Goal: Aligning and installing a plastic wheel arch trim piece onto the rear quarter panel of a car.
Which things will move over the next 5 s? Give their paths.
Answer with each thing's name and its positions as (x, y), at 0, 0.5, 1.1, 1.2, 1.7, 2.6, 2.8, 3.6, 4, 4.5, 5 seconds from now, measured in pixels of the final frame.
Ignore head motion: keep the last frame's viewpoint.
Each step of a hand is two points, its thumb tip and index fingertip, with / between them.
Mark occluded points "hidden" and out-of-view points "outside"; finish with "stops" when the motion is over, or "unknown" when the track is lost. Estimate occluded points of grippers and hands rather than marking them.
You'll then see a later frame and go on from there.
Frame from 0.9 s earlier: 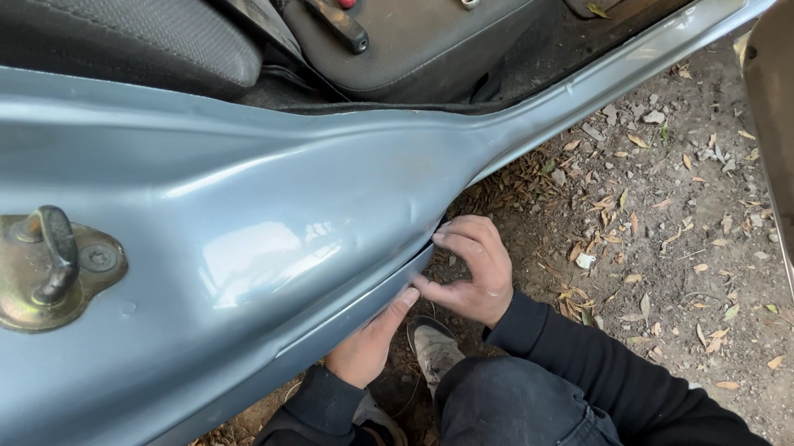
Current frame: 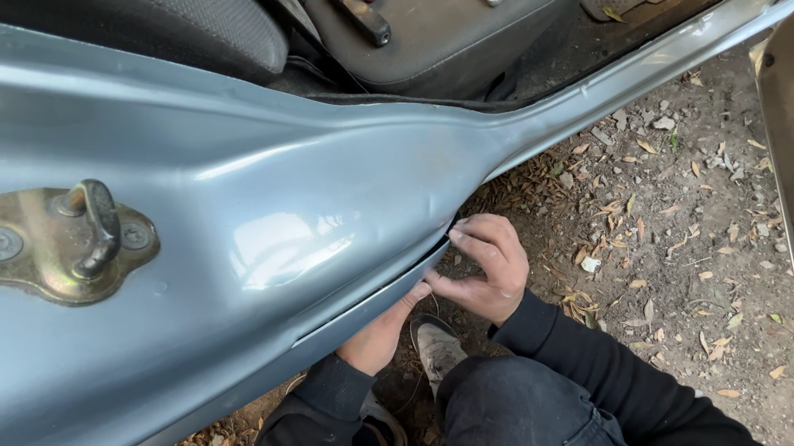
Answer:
blue-grey plastic wheel arch trim: (357, 318) (354, 319) (354, 313) (354, 314) (357, 309) (336, 316) (335, 313) (343, 315) (357, 309) (341, 315) (333, 312)
left hand: (424, 288)/(421, 272) (424, 288)/(421, 271) (427, 286)/(422, 263) (428, 282)/(425, 264) (430, 277)/(430, 256) (441, 245)/(429, 227) (441, 244)/(433, 223) (425, 246)/(427, 238) (429, 257)/(428, 234) (410, 244)/(429, 232) (402, 229)/(429, 209)
right hand: (425, 262)/(455, 234) (425, 264)/(452, 233) (423, 265)/(445, 233) (422, 267)/(444, 233) (439, 270)/(462, 246) (442, 242)/(453, 212) (445, 238)/(451, 206) (444, 245)/(453, 233) (424, 256)/(448, 254) (428, 249)/(446, 222) (438, 228)/(438, 208)

